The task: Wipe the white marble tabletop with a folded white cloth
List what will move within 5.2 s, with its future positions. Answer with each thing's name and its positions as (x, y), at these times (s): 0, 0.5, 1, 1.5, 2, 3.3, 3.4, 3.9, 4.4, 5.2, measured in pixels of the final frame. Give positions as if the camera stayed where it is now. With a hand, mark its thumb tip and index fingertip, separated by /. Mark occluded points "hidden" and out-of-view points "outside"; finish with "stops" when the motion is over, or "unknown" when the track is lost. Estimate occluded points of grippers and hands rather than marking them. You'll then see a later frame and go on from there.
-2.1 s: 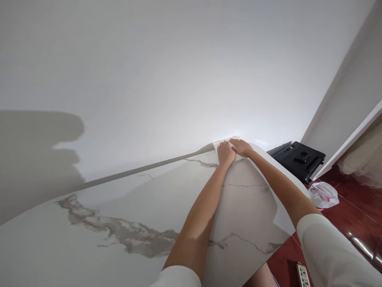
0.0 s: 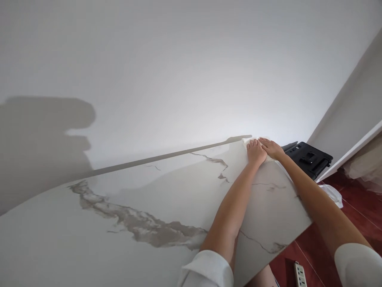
folded white cloth: (257, 148) (228, 151) (131, 177) (34, 217) outside (47, 202) (49, 201) (15, 241) outside (91, 219)
left hand: (262, 146)/(258, 140) (229, 149)/(228, 145) (122, 171)/(134, 164) (7, 217)/(43, 193) outside (40, 195)/(64, 180) (42, 193)/(67, 178) (2, 238)/(39, 209) outside (78, 213)/(91, 194)
right hand: (261, 145)/(257, 140) (230, 149)/(229, 141) (127, 175)/(138, 160) outside/(34, 198) outside (31, 204)/(49, 183) (32, 202)/(53, 181) outside/(24, 214) unknown

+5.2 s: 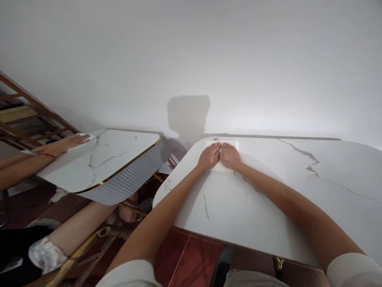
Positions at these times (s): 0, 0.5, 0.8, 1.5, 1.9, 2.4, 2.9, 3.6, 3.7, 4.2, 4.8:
folded white cloth: (221, 156) (225, 140) (225, 145) (232, 206) (244, 167) (244, 141) (245, 143) (263, 210) (274, 213) (268, 157) (264, 140)
left hand: (219, 151)/(222, 144) (223, 136)/(226, 132) (222, 142)/(226, 137) (229, 202)/(232, 184) (243, 164)/(244, 154) (244, 138)/(246, 134) (245, 141)/(247, 136) (258, 206)/(262, 184) (268, 208)/(270, 185) (267, 154)/(269, 146) (263, 137)/(266, 136)
right hand: (221, 151)/(221, 145) (225, 136)/(225, 133) (225, 143)/(225, 137) (233, 208)/(232, 187) (246, 166)/(244, 154) (246, 138)/(246, 133) (247, 141)/(247, 135) (269, 212)/(262, 189) (280, 214)/(271, 191) (270, 154)/(268, 145) (267, 138)/(265, 133)

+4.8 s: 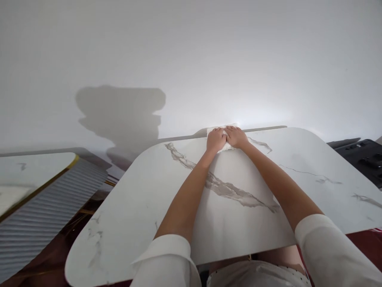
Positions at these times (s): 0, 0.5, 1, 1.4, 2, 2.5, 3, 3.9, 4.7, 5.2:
folded white cloth: (224, 137) (227, 171) (270, 218) (255, 165) (246, 137) (245, 146) (267, 209) (274, 155) (264, 137) (282, 186)
left hand: (223, 135)/(226, 133) (225, 170)/(224, 157) (268, 215)/(262, 188) (255, 160)/(256, 152) (246, 131)/(248, 130) (247, 141)/(248, 135) (266, 204)/(264, 181) (279, 150)/(273, 141) (268, 136)/(264, 128) (284, 189)/(276, 168)
right hand: (227, 135)/(224, 129) (229, 171)/(227, 157) (276, 214)/(263, 191) (260, 161)/(254, 150) (249, 132)/(244, 128) (250, 142)/(247, 134) (274, 207)/(263, 185) (279, 150)/(272, 141) (269, 135)/(263, 128) (287, 185)/(276, 168)

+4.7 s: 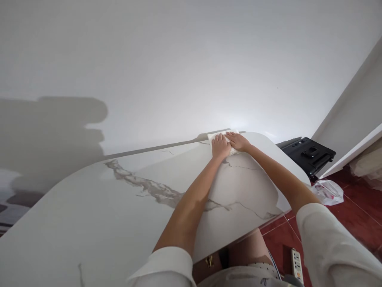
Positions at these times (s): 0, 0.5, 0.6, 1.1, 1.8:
folded white cloth: (225, 143) (239, 187) (246, 198) (276, 182) (237, 140)
left hand: (228, 142)/(224, 135) (240, 189)/(234, 171) (247, 199)/(240, 178) (279, 177)/(268, 164) (240, 136)/(237, 132)
right hand: (230, 142)/(224, 135) (242, 184)/(232, 170) (250, 194)/(239, 178) (279, 176)/(268, 164) (241, 137)/(236, 132)

